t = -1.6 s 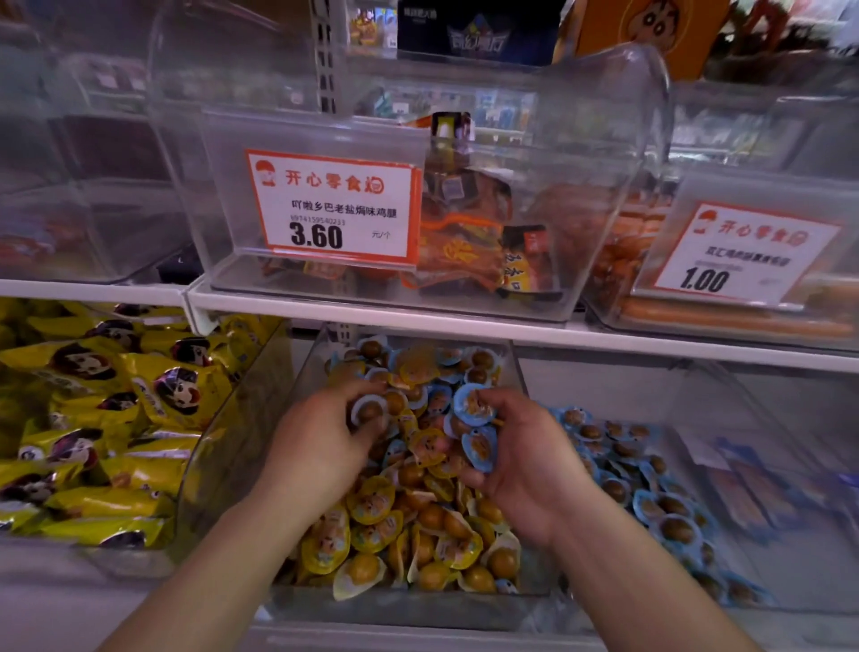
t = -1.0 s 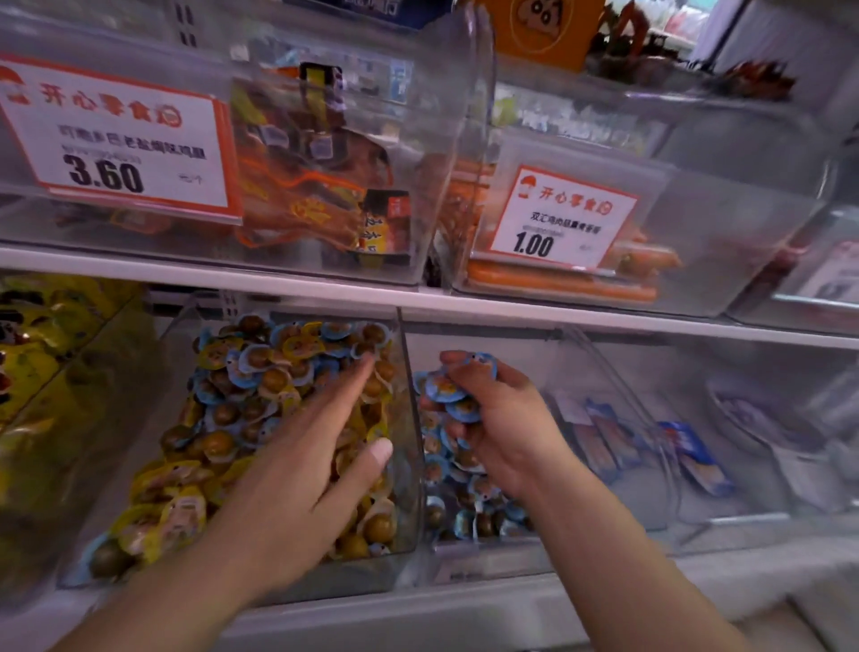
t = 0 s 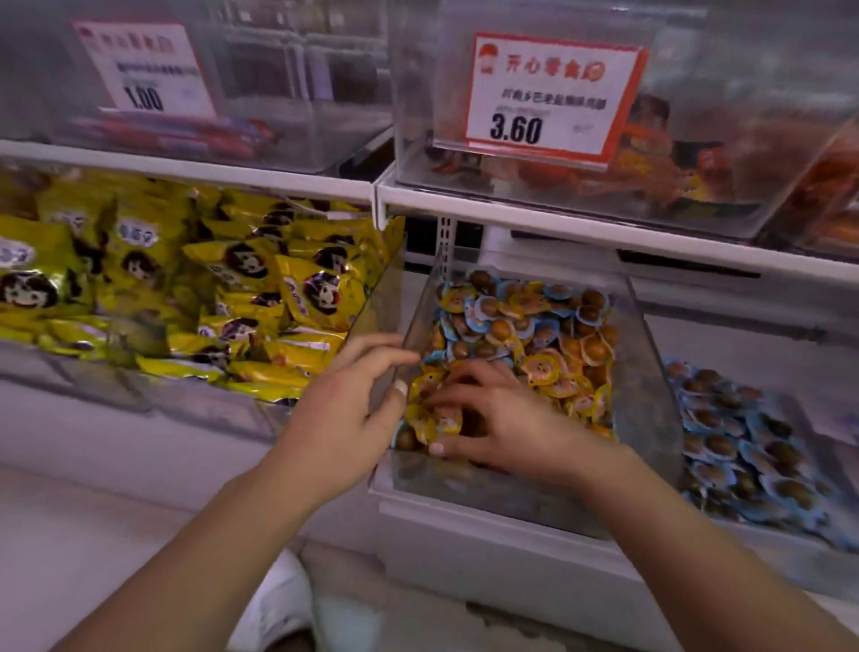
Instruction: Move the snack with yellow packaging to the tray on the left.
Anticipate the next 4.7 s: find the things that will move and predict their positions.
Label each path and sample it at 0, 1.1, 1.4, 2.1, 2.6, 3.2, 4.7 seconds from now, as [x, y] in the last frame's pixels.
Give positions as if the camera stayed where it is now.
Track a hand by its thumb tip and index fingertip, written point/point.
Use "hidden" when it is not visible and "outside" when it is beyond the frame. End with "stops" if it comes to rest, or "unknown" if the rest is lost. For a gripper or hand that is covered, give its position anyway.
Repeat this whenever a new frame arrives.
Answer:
blue-wrapped egg snack: [404, 437] [404, 437] [404, 437] [411, 426] [417, 418] [713, 376] hidden
blue-wrapped egg snack: hidden [526, 462] [526, 446] [528, 412] [529, 390] [688, 355] hidden
left hand: [402, 382]/[420, 358] [411, 488]/[411, 444] [410, 474]/[409, 425] [429, 462]/[439, 431] [437, 424]/[442, 398] [580, 409]/[574, 363] [461, 345]/[482, 323]
right hand: [429, 447]/[422, 397] [509, 474]/[486, 453] [485, 446]/[459, 448] [459, 494]/[459, 467] [523, 371]/[512, 372] [690, 333]/[675, 326] [523, 304]/[519, 305]

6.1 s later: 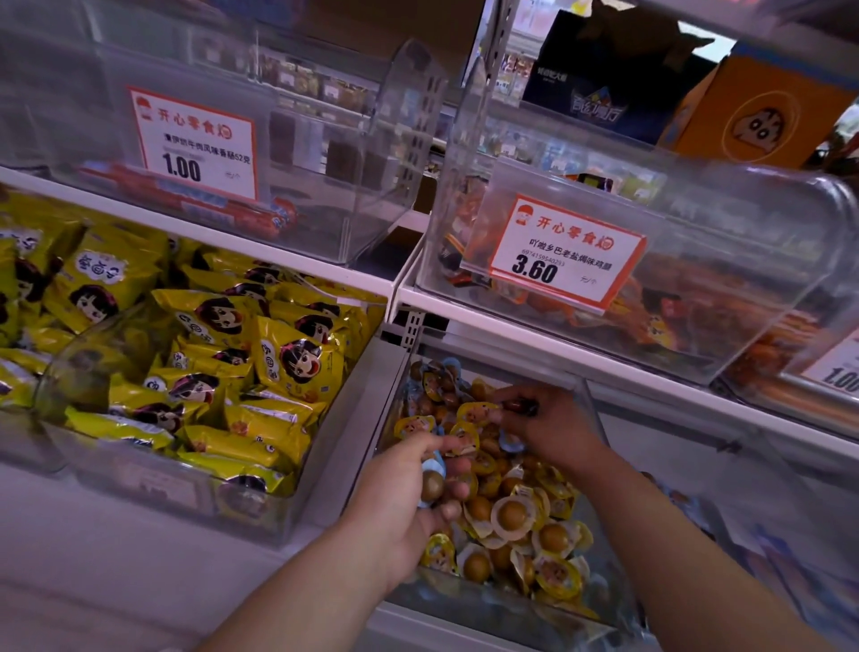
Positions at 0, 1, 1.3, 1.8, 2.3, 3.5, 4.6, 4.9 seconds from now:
bunch of blue-wrapped egg snacks: [518, 406] [545, 455] [567, 457] [684, 463] hidden hidden hidden hidden
bunch of blue-wrapped egg snacks: [431, 480] [483, 452] [555, 478] [692, 475] hidden hidden hidden hidden
bunch of blue-wrapped egg snacks: hidden hidden hidden hidden hidden [440, 471] [465, 470] [441, 462]
left hand: [447, 444]/[465, 448] [484, 433]/[498, 418] [574, 477]/[575, 443] [599, 481]/[611, 432] [486, 465]/[460, 427] [450, 416]/[471, 424] [477, 422]/[479, 446] [447, 424]/[448, 454]
right hand: [488, 413]/[490, 403] [551, 447]/[539, 436] [566, 444]/[518, 442] [689, 437]/[683, 441] [664, 435]/[651, 422] [486, 435]/[456, 403] [489, 454]/[487, 465] [476, 375]/[468, 370]

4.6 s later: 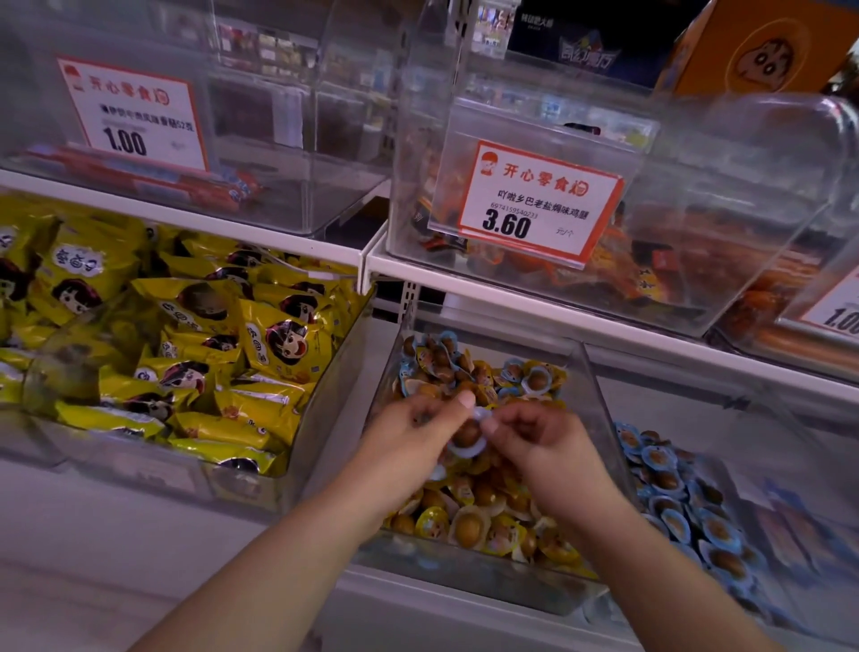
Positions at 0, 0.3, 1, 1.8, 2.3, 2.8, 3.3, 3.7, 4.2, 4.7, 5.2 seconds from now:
bunch of blue-wrapped egg snacks: [456, 441] [434, 435] [434, 424] [461, 435] [462, 413] [624, 428] hidden hidden hidden hidden hidden
bunch of blue-wrapped egg snacks: hidden hidden [480, 350] [492, 474] [517, 425] [637, 418] hidden hidden hidden hidden hidden
bunch of blue-wrapped egg snacks: hidden hidden hidden hidden hidden hidden hidden [454, 365] [409, 362] [502, 385] [635, 440]
left hand: [466, 391]/[470, 416] [438, 396]/[442, 426] [432, 387]/[448, 399] [476, 432]/[485, 425] [455, 382]/[470, 372] [605, 406]/[594, 355] [539, 424]/[559, 416] [415, 388]/[440, 368] [372, 387]/[384, 348] [459, 405]/[469, 367] [554, 439]/[559, 403]
right hand: [481, 424]/[478, 435] [468, 346]/[460, 342] [476, 348]/[465, 337] [478, 482]/[489, 440] [521, 413]/[490, 413] [624, 398]/[600, 405] [756, 439]/[734, 433] [544, 390]/[526, 363] [403, 377]/[411, 366] [493, 356]/[482, 370] [598, 397]/[581, 401]

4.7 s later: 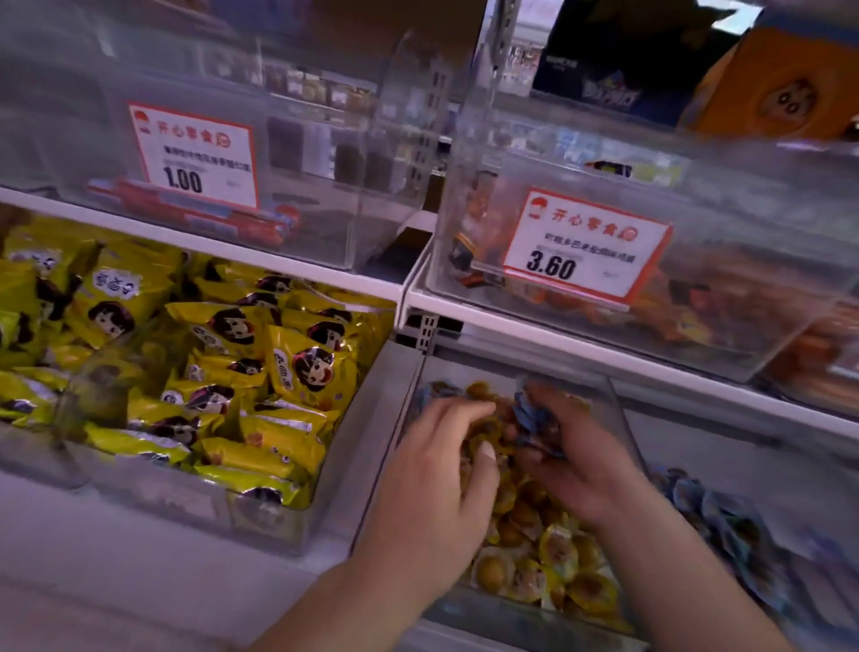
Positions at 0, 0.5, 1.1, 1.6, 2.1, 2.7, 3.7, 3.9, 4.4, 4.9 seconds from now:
bunch of blue-wrapped egg snacks: [536, 422] [680, 487] hidden hidden hidden hidden hidden hidden hidden hidden
bunch of blue-wrapped egg snacks: hidden hidden hidden hidden hidden [529, 425] [449, 465] [460, 475] [469, 455] [484, 462]
left hand: [493, 442]/[503, 403] [591, 481]/[593, 441] [603, 525]/[596, 483] [564, 420]/[566, 396] [543, 401]/[531, 389] [534, 432]/[535, 426] [450, 434]/[474, 434] [435, 419]/[483, 431] [482, 448]/[480, 427] [471, 395]/[483, 423]
right hand: [523, 390]/[511, 403] [635, 437]/[616, 440] [735, 480]/[716, 481] [643, 472]/[639, 430] [633, 477]/[640, 431] [629, 481]/[638, 432] [617, 491]/[628, 433] [590, 468]/[566, 439] [495, 431]/[500, 439] [555, 397]/[552, 392]

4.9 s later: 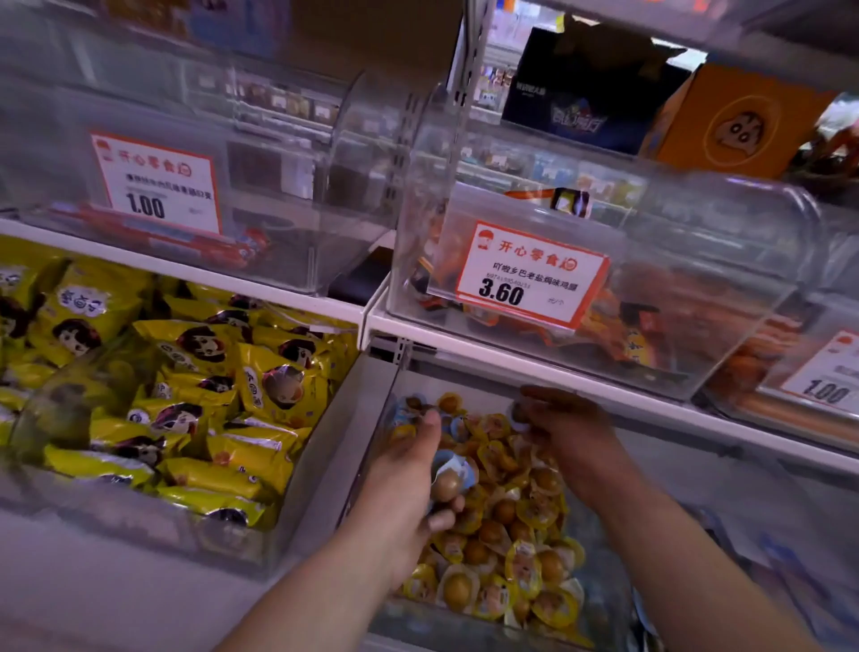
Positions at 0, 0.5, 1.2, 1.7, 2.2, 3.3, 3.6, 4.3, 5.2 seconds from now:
bunch of blue-wrapped egg snacks: [450, 479] [565, 517] hidden hidden hidden hidden hidden hidden hidden
bunch of blue-wrapped egg snacks: hidden hidden hidden hidden hidden hidden [440, 547] [438, 454] [563, 499]
left hand: [437, 412]/[450, 440] [593, 505]/[576, 434] [503, 485]/[515, 471] [362, 485]/[391, 449] [366, 491]/[375, 439] [462, 555]/[445, 487] [457, 577]/[437, 508] [448, 445]/[459, 452] [570, 529]/[546, 434]
right hand: [521, 413]/[519, 407] [558, 466]/[514, 459] [641, 445]/[623, 451] [378, 557]/[369, 505] [422, 502]/[421, 457] [473, 525]/[454, 500] [479, 529]/[462, 505] [492, 509]/[473, 498] [543, 479]/[528, 460]

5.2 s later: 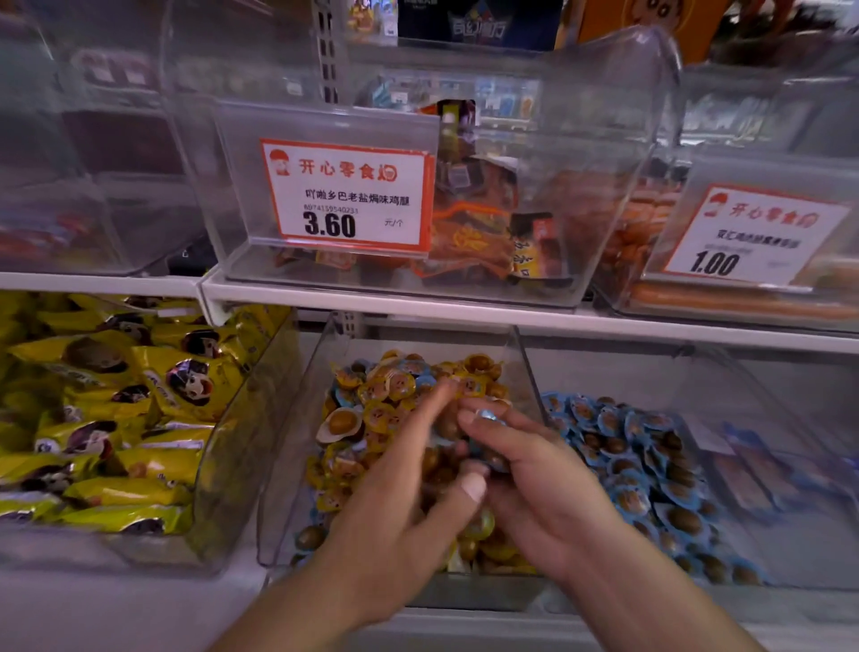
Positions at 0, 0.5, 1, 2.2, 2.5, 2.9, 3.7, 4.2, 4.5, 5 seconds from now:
blue-wrapped egg snack: hidden hidden hidden [414, 381] [565, 412] hidden hidden hidden hidden hidden
bunch of blue-wrapped egg snacks: hidden hidden hidden [568, 424] [563, 455] hidden hidden hidden hidden hidden
left hand: [477, 467]/[451, 374] [442, 459]/[440, 396] [387, 492]/[380, 487] [409, 381]/[413, 354] [543, 437]/[546, 390] [537, 538]/[525, 449] [529, 511]/[522, 475] [417, 462]/[429, 463] [489, 485]/[483, 450] [472, 489]/[467, 456]
right hand: [457, 421]/[447, 405] [597, 435]/[591, 416] [418, 388]/[401, 344] [553, 402]/[539, 399] [532, 394]/[518, 399] [569, 410]/[559, 399] [533, 416]/[533, 400] stops

